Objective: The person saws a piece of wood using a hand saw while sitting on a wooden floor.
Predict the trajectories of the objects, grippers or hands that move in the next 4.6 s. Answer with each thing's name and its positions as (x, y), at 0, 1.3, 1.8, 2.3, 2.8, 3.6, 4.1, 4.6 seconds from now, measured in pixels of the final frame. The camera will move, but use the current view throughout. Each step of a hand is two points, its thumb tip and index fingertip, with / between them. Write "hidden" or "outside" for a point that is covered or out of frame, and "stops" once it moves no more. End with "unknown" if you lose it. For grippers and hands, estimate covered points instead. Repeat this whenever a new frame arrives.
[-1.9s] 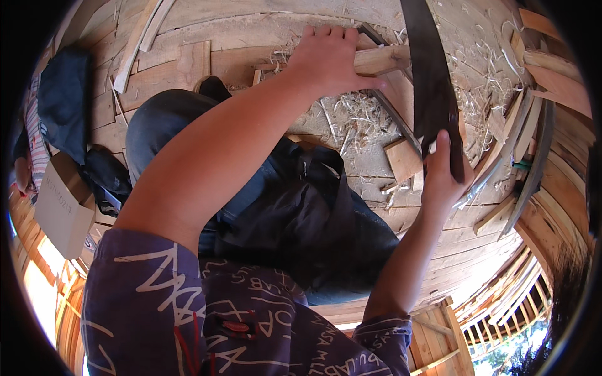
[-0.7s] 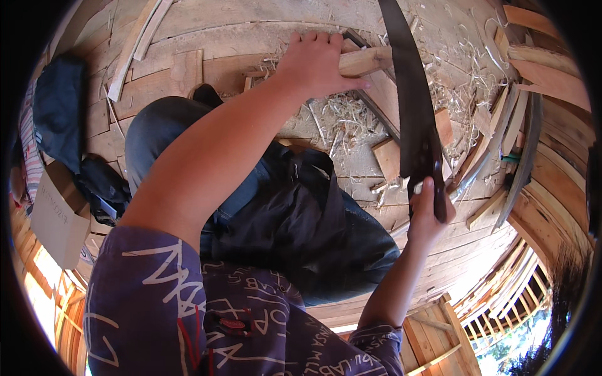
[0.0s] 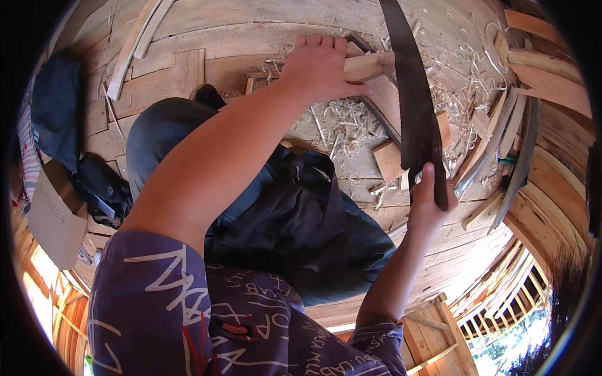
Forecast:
hand saw with dark handle: (415, 99) (417, 134) (419, 138) (418, 144) (416, 109) (420, 98) (417, 165) (418, 119)
long pale wooden stick: (357, 69) (347, 55) (351, 60) (353, 62) (358, 66) (360, 77) stops
left hand: (364, 89)/(338, 44) (355, 77)/(334, 33) (359, 81)/(338, 37) (368, 86)/(344, 43) (365, 88)/(339, 43) (365, 97)/(342, 41) (366, 96)/(337, 44) (366, 97)/(343, 41)
right hand: (430, 165)/(420, 178) (432, 220)/(424, 225) (429, 216)/(421, 226) (426, 228)/(415, 236) (424, 170)/(416, 181) (436, 148)/(425, 163) (419, 264)/(408, 268) (424, 178)/(414, 187)

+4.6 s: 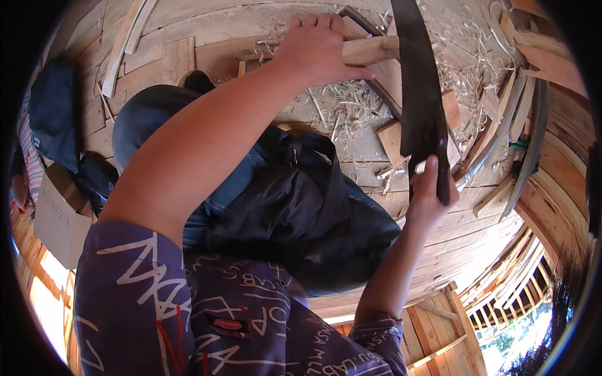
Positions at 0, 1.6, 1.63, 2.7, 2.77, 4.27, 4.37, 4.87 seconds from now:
hand saw with dark handle: (422, 94) (429, 141) (429, 142) (430, 107) (432, 115) (428, 142) (425, 124) (426, 134)
long pale wooden stick: (357, 52) (351, 43) (351, 44) (347, 33) stops
left hand: (365, 73)/(336, 16) (371, 66)/(340, 24) (370, 66)/(339, 24) (360, 63)/(325, 24) (363, 57)/(327, 18) (365, 60)/(330, 16) (366, 60)/(331, 16) (365, 60)/(335, 16)
right hand: (432, 158)/(421, 169) (440, 253)/(429, 257) (441, 250)/(428, 257) (453, 176)/(441, 191) (461, 197)/(448, 207) (441, 229)/(430, 239) (439, 196)/(429, 209) (439, 216)/(429, 225)

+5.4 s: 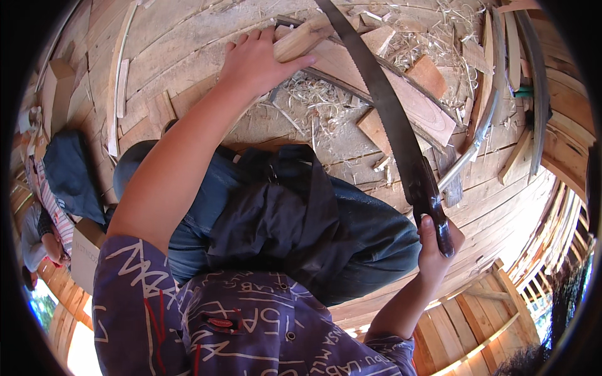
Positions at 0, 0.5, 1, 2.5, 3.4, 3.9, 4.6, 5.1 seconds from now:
hand saw with dark handle: (393, 118) (376, 86) (383, 77) (363, 58) (368, 67) (382, 90) (393, 97) (381, 95)
long pale wooden stick: (289, 46) (290, 48) (295, 49) (302, 54) (294, 54) (298, 55) (304, 56) (298, 54)
left hand: (309, 63)/(273, 26) (308, 63)/(272, 27) (312, 64)/(275, 25) (316, 65)/(283, 23) (311, 63)/(279, 27) (309, 68)/(284, 28) (318, 71)/(290, 25) (314, 71)/(278, 21)
right hand: (424, 213)/(424, 225) (403, 175)/(407, 192) (410, 144)/(412, 162) (382, 143)/(390, 167) (376, 150)/(386, 170) (395, 175)/(400, 198) (418, 198)/(421, 218) (406, 208)/(415, 231)

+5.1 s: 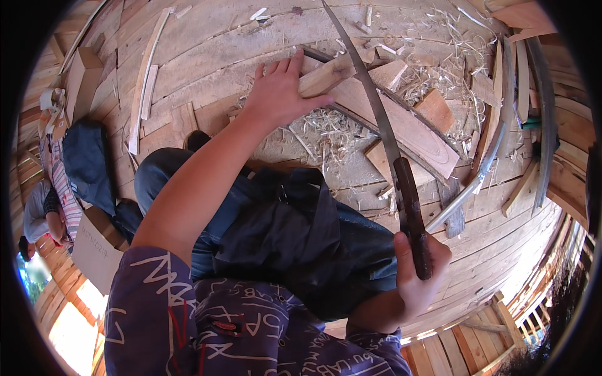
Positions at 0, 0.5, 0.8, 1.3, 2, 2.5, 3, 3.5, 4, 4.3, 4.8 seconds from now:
hand saw with dark handle: (384, 127) (383, 119) (380, 121) (386, 134) (395, 151) (375, 112) (381, 114) (384, 118) (382, 119) (398, 141) (389, 138)
long pale wooden stick: (313, 83) (316, 90) (315, 88) (317, 87) (317, 85) (318, 87) (325, 91) (326, 89) (325, 90) (322, 86) (319, 82)
left hand: (327, 99)/(297, 49) (332, 107)/(295, 54) (331, 101)/(301, 49) (327, 99)/(307, 73) (326, 98)/(311, 73) (327, 103)/(313, 74) (335, 107)/(316, 79) (333, 100)/(316, 77) (333, 99)/(315, 79) (331, 94)/(315, 73) (326, 92)/(312, 71)
right hand: (399, 232)/(407, 254) (390, 216)/(399, 237) (390, 207)/(395, 231) (400, 225)/(400, 241) (406, 257)/(409, 273) (388, 187)/(392, 210) (387, 201)/(390, 219) (392, 201)/(394, 220) (397, 204)/(398, 225) (419, 241)/(417, 259) (401, 239)/(404, 255)

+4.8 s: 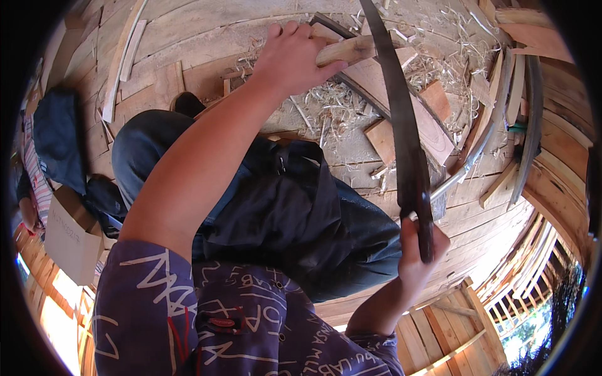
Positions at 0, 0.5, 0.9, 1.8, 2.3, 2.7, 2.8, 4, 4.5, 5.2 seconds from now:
hand saw with dark handle: (404, 122) (406, 111) (408, 128) (402, 100) (405, 122) (412, 140) (409, 140) (410, 137) (407, 121) (406, 128)
right hand: (408, 222)/(408, 238) (411, 189)/(412, 208) (411, 210)/(410, 226) (406, 171)/(407, 189) (410, 213)/(408, 228) (413, 252)/(410, 267) (414, 250)/(411, 265) (417, 247)/(412, 261) (416, 221)/(413, 236) (406, 232)/(406, 245)

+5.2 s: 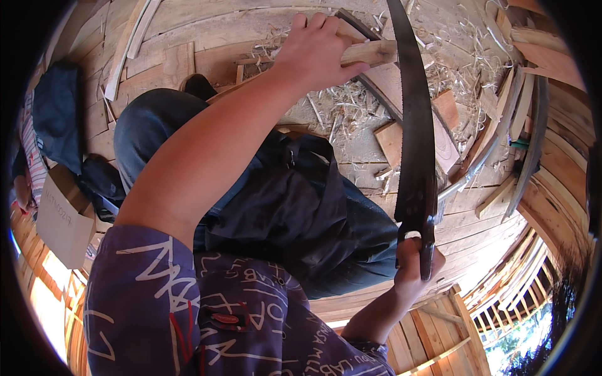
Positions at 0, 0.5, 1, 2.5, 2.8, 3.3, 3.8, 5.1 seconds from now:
hand saw with dark handle: (418, 133) (419, 120) (421, 114) (423, 146) (428, 96) (421, 117) (427, 128) (409, 89)
long pale wooden stick: (357, 55) (353, 47) (360, 57) (354, 43) (355, 43) (355, 51) (353, 44) (349, 38)
left hand: (363, 66)/(347, 39) (361, 60)/(346, 37) (364, 69)/(351, 41) (364, 55)/(347, 32) (365, 56)/(347, 34) (368, 63)/(352, 37) (367, 61)/(352, 36) (358, 52)/(344, 26)
right hand: (409, 235)/(407, 247) (416, 208)/(417, 224) (421, 200)/(418, 216) (419, 247)/(415, 259) (432, 145)/(431, 165) (424, 204)/(420, 219) (434, 233)/(426, 245) (406, 182)/(406, 197)

